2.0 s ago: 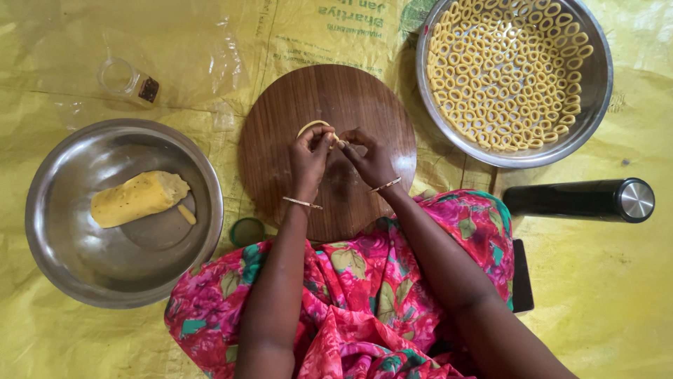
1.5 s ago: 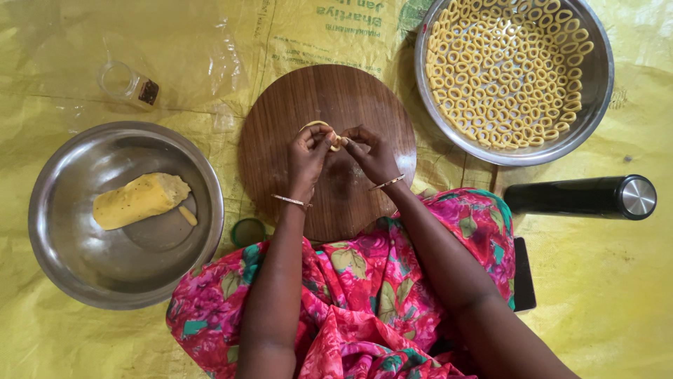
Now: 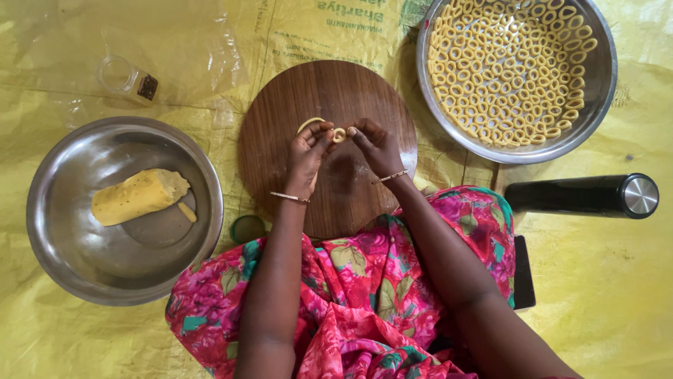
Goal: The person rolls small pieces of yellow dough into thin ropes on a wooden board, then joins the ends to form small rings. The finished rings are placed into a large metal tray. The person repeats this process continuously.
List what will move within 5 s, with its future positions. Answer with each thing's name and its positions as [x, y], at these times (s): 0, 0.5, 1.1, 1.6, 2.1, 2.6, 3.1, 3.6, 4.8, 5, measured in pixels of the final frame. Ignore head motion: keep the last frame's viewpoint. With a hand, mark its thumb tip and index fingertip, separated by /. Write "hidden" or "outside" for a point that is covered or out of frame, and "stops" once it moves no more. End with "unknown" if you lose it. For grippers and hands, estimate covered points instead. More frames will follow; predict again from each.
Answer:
thin yellow dough rope: [309, 122] [309, 122] [316, 121] [308, 128] [302, 132] [334, 136] [329, 143] [343, 157] stops
small yellow dough ring: [339, 135] [347, 182] stops
small yellow dough ring: hidden hidden hidden hidden hidden hidden [322, 133] [330, 137] [338, 136] [339, 137]
left hand: [330, 132]/[330, 126] [337, 151]/[340, 150] [328, 133]/[331, 128] [336, 133]/[337, 128] [336, 135]/[331, 129] [329, 132]/[328, 130] [318, 125]/[318, 122] [328, 129]/[324, 124] [334, 135]/[335, 131] [335, 132]/[335, 128]
right hand: [351, 131]/[348, 127] [352, 131]/[351, 123] [350, 139]/[349, 133] [343, 141]/[343, 132] [345, 141]/[339, 127] [344, 142]/[341, 133] [339, 160]/[330, 150] [345, 137]/[341, 129] stops

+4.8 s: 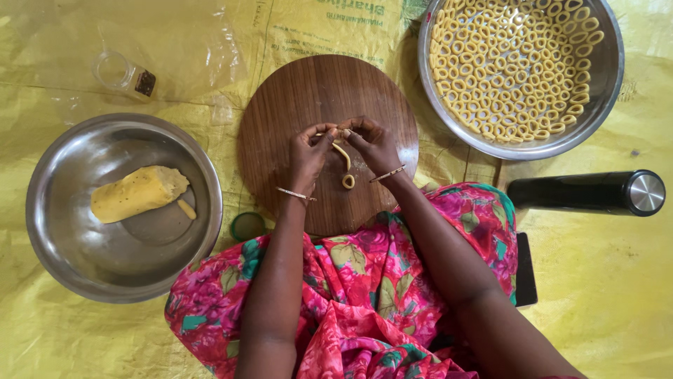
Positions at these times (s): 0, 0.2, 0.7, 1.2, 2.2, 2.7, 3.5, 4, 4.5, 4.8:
thin yellow dough rope: [344, 155] [344, 155] [344, 155] [344, 155] [344, 155] [344, 155] [325, 137] [311, 132] [334, 131] [333, 126]
small yellow dough ring: [339, 133] [340, 134] [340, 137] [341, 137] [336, 128] [338, 125] [362, 127] stops
left hand: [335, 132]/[336, 128] [335, 129]/[336, 125] [334, 130]/[335, 124] [334, 129]/[337, 128] [324, 125]/[328, 121] [327, 124]/[328, 116] [298, 128]/[300, 126] [321, 139]/[325, 142] [326, 124]/[329, 120] [325, 127]/[330, 128]
right hand: [345, 133]/[343, 128] [347, 132]/[345, 127] [349, 132]/[347, 128] [350, 132]/[348, 127] [347, 130]/[342, 128] [349, 127]/[346, 123] [344, 153]/[356, 148] [338, 160]/[340, 152] [351, 135]/[349, 122] [346, 136]/[347, 124]

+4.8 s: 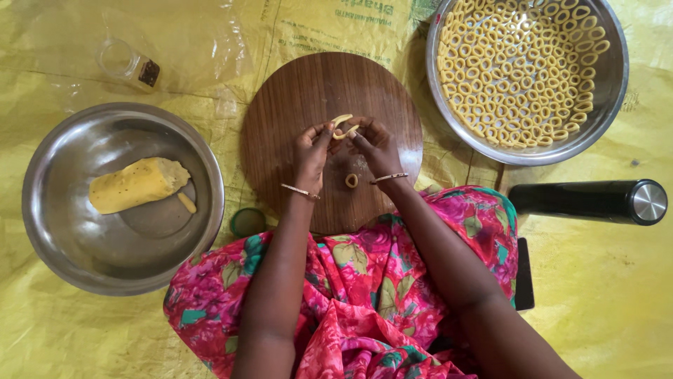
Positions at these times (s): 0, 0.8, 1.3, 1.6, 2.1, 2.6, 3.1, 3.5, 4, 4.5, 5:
thin yellow dough rope: [339, 123] [340, 120] [343, 122] [339, 131] [332, 126] [344, 148] stops
small yellow dough ring: hidden hidden hidden hidden [324, 121] [339, 129] [344, 130] [344, 130] [347, 126] stops
left hand: [330, 124]/[336, 125] [334, 127]/[336, 127] [340, 132]/[340, 128] [341, 132]/[336, 127] [321, 116]/[317, 112] [334, 122]/[335, 120] [333, 120]/[340, 121] stops
right hand: [352, 134]/[353, 121] [350, 137]/[345, 123] [363, 132]/[348, 115] [349, 138]/[343, 125] [334, 154]/[327, 145] [349, 127]/[348, 123] [356, 123]/[353, 120] [355, 125]/[352, 121] [359, 121]/[360, 111] [357, 121]/[357, 113] [353, 123]/[352, 119]

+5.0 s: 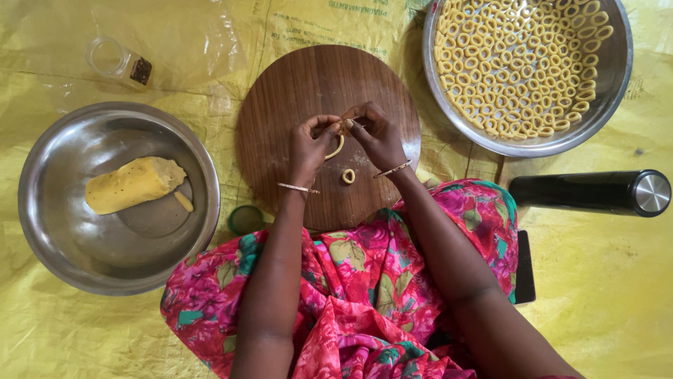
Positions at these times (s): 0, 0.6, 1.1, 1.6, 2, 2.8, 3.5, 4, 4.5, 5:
thin yellow dough rope: [339, 148] [339, 148] [339, 148] [339, 148] [331, 142] [308, 137] [296, 150] [296, 150] [296, 150] [295, 141]
small yellow dough ring: [343, 124] [342, 120] [346, 114] [389, 126] stops
left hand: [339, 123]/[339, 117] [332, 123]/[331, 112] [333, 121]/[331, 111] [311, 118]/[310, 112] [324, 154]/[322, 135] [290, 151]/[280, 138] [259, 138]/[256, 129] [263, 137]/[260, 129] [269, 136]/[266, 130] [273, 136]/[269, 129]
right hand: [349, 123]/[348, 118] [356, 120]/[352, 117] [357, 116]/[355, 115] [400, 118]/[399, 120] [349, 127]/[343, 118] [349, 124]/[342, 112] [336, 122]/[330, 117] [364, 136]/[364, 129] [366, 140]/[361, 120] [316, 143]/[319, 104]

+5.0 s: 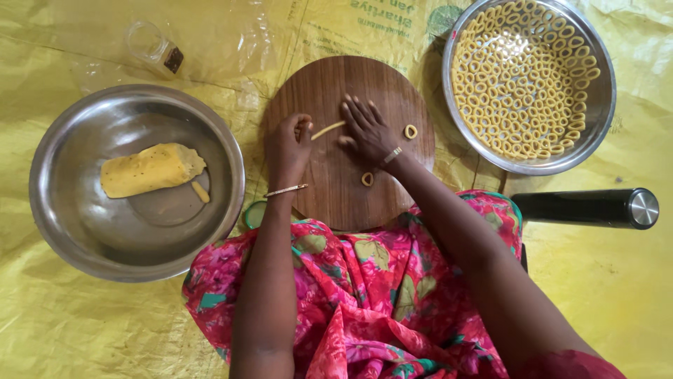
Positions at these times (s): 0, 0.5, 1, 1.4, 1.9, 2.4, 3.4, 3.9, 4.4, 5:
thin yellow dough rope: [336, 125] [336, 128] [341, 142] [334, 125] [341, 123] [345, 128] [351, 133] [356, 126] [359, 118] [351, 116]
right hand: [341, 138]/[346, 103] [341, 144]/[343, 106] [367, 156]/[368, 124] [331, 141]/[339, 103] [339, 139]/[346, 104] [349, 145]/[351, 111] [368, 158]/[377, 122] [373, 153]/[382, 116] [374, 142]/[386, 105] [329, 149]/[337, 109]

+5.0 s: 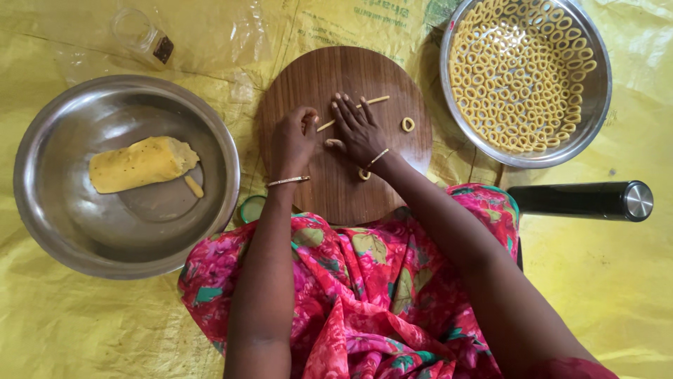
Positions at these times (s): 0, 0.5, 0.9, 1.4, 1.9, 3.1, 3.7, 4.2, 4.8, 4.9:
thin yellow dough rope: [352, 108] [354, 108] [354, 121] [352, 127] [347, 112] [352, 102] [344, 109] [357, 110] [357, 119] [358, 119]
left hand: [317, 115]/[315, 112] [316, 115]/[315, 112] [319, 114]/[317, 110] [318, 113]/[317, 111] [315, 112]/[314, 109] [336, 131]/[343, 135] [338, 126]/[339, 125] [349, 122]/[350, 122] [354, 126]/[350, 121] [354, 125]/[350, 120]
right hand: [328, 142]/[337, 102] [321, 145]/[335, 103] [324, 169]/[337, 127] [323, 179]/[332, 139] [307, 156]/[309, 123] [358, 136]/[359, 129] [364, 130]/[361, 128] [362, 130]/[362, 123] stops

